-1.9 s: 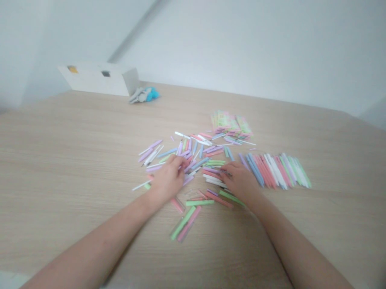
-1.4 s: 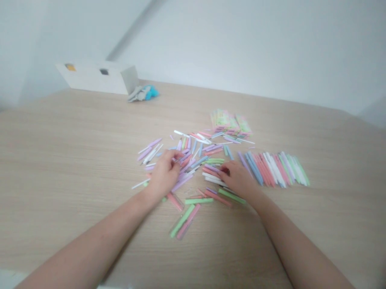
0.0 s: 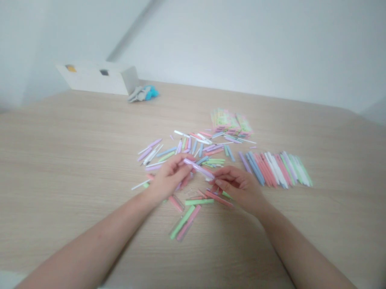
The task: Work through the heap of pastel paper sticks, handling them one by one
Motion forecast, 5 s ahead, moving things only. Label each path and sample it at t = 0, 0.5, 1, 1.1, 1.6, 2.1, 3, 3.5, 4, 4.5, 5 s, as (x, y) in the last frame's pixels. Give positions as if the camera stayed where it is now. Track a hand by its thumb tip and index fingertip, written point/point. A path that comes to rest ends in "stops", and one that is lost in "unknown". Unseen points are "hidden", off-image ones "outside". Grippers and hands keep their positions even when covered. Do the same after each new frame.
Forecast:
purple pen barrel: (200, 169) (201, 174) (192, 166) (190, 164) (182, 159) (183, 158) (186, 167) (188, 168) (187, 165) (190, 163) (194, 164)
thin white pen refill: hidden hidden hidden hidden (239, 195) (233, 190) (228, 193) (216, 194) (220, 166) stops
left hand: (195, 166)/(196, 162) (199, 177)/(200, 176) (197, 168)/(197, 172) (195, 165)/(194, 168) (188, 156)/(185, 166) (190, 158)/(186, 165) (191, 161)/(184, 153) (192, 163)/(186, 155) (189, 160)/(180, 158) (191, 160)/(183, 159) (193, 163)/(191, 159)
right hand: (215, 181)/(214, 177) (221, 173)/(217, 174) (222, 172)/(220, 171) (225, 173)/(223, 171) (236, 175)/(232, 176) (234, 190)/(233, 196) (223, 178)/(219, 175) (223, 173)/(223, 175) (239, 161)/(239, 163) (238, 161)/(237, 162) (235, 162)/(235, 163)

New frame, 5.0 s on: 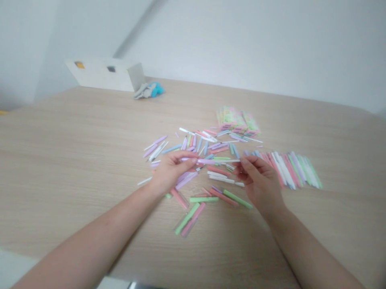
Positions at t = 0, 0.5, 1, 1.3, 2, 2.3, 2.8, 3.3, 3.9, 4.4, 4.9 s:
purple pen barrel: (200, 161) (204, 170) (202, 177) (201, 184) (188, 158) (182, 151) (180, 153) (180, 153) (189, 166) (195, 174) (196, 176)
thin white pen refill: (224, 161) (222, 167) (219, 171) (219, 173) (197, 143) (190, 135) (189, 136) (190, 136) (203, 153) (214, 169) (216, 172)
tiny metal spring: hidden hidden hidden hidden hidden hidden hidden hidden (207, 162) (233, 163) (230, 167)
left hand: (199, 161)/(197, 157) (205, 173)/(206, 167) (206, 178)/(213, 176) (211, 179)/(212, 188) (194, 155)/(195, 158) (185, 150)/(185, 153) (183, 150)/(184, 153) (184, 150)/(186, 152) (198, 156)/(199, 164) (205, 172)/(208, 177) (208, 176)/(212, 180)
right hand: (243, 160)/(242, 161) (239, 162)/(237, 165) (233, 165)/(234, 169) (232, 165)/(231, 169) (236, 161)/(232, 164) (225, 163)/(219, 163) (199, 167)/(194, 170) unknown

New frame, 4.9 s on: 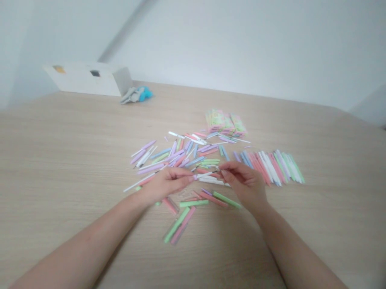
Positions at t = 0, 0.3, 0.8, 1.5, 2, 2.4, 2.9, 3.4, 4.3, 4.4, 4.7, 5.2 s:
thin white pen refill: (203, 175) (203, 176) (203, 176) (203, 177) (203, 177) (204, 178) (203, 175) (199, 166) (201, 167) (202, 168) (203, 170) (204, 174)
purple pen cap tube: (207, 148) (207, 148) (207, 148) (207, 148) (207, 148) (207, 148) (207, 148) (204, 148) (217, 153) (220, 157) (230, 162) (229, 166)
tiny metal spring: (217, 169) (217, 171) (218, 171) (216, 172) (214, 175) (213, 176) hidden hidden hidden hidden hidden hidden
left hand: (196, 179)/(200, 183) (196, 180)/(202, 183) (195, 181)/(201, 182) (196, 181)/(200, 186) (196, 182)/(202, 182) (196, 184)/(203, 184) (195, 179)/(197, 186) (191, 171)/(194, 177) (190, 175)/(196, 173) (190, 176)/(196, 174) (189, 178)/(195, 176) (191, 179)/(197, 178)
right hand: (222, 171)/(220, 168) (223, 171)/(221, 169) (224, 173)/(221, 171) (223, 174)/(221, 172) (219, 177)/(213, 174) (219, 178)/(211, 174) (221, 166)/(216, 167) (202, 150)/(199, 150) (217, 147)/(218, 148) (224, 151)/(224, 149) (240, 160)/(239, 156) (236, 165)/(235, 161)

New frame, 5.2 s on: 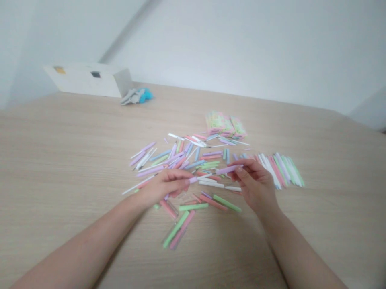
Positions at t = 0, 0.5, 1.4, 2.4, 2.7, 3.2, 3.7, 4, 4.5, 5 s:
purple pen barrel: (182, 187) (184, 186) (183, 185) (188, 185) (189, 185) stops
purple pen cap tube: (229, 169) (214, 179) (213, 180) (208, 183) stops
left hand: (190, 182)/(197, 180) (194, 188)/(202, 184) stops
right hand: (236, 168)/(236, 164) (219, 178)/(218, 174) (219, 179)/(219, 176) (215, 180)/(216, 184) (215, 179)/(212, 186) (215, 183)/(214, 190) (215, 186)/(214, 179) (216, 181)/(218, 193) (215, 186)/(213, 183) (214, 183)/(214, 194)

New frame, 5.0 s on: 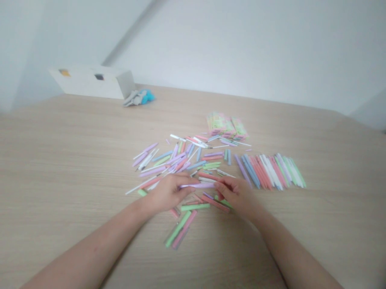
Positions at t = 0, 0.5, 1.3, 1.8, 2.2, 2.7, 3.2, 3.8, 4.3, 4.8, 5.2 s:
purple pen barrel: (194, 185) (196, 175) (196, 174) (210, 165) (238, 166) (241, 166) (240, 165) (241, 169) stops
purple pen cap tube: (211, 185) (214, 178) (212, 180) (221, 174) (244, 173) (247, 173) (246, 172) (252, 183) stops
pink pen barrel: (215, 203) (215, 203) (215, 203) (215, 203) (215, 203) (215, 203) (215, 203) (215, 203) (213, 201) (214, 193) (218, 190)
left hand: (196, 188)/(204, 186) (186, 167)/(186, 181) (186, 167)/(185, 172) (189, 172)/(189, 163) (184, 178)/(188, 165) (183, 179)/(188, 170) (183, 179)/(188, 169) (186, 178)/(191, 175) (198, 211)/(197, 204) (195, 206)/(198, 203) (198, 193)/(203, 189)
right hand: (215, 184)/(216, 194) (221, 177)/(221, 185) (218, 181)/(214, 186) (223, 177)/(221, 179) (243, 174)/(245, 179) (246, 173)/(250, 179) (246, 172)/(251, 173) (211, 196)/(211, 199) (210, 198)/(217, 204) (212, 190)/(216, 196) (217, 180)/(211, 184)

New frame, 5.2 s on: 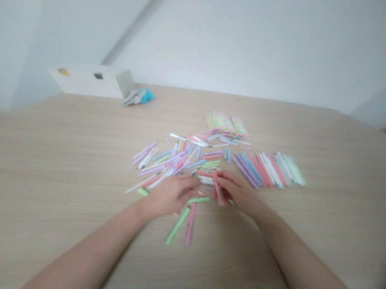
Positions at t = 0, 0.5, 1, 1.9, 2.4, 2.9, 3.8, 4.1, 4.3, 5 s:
pink pen barrel: (218, 188) (204, 191) (202, 190) (179, 177) (174, 173) (183, 177) (185, 182) (185, 179) (185, 179) (189, 186)
small pink pen plunger: hidden hidden (200, 193) (200, 193) (200, 193) (202, 193) (201, 185) (201, 187) (201, 185) (203, 184)
left hand: (198, 192)/(203, 188) (196, 188)/(201, 190) (198, 189)/(204, 190) (179, 158)/(182, 177) (177, 156)/(177, 171) (190, 178)/(185, 185) (199, 186)/(200, 188) (197, 185)/(197, 187) (196, 183)/(195, 185) (192, 191)/(197, 196)
right hand: (216, 178)/(211, 183) (207, 194)/(206, 195) (211, 191)/(204, 186) (210, 186)/(211, 189) (210, 187)/(205, 191) (202, 191)/(202, 196) (202, 191)/(202, 188) (203, 191)/(202, 186) (205, 186)/(203, 183) (208, 184)/(206, 184)

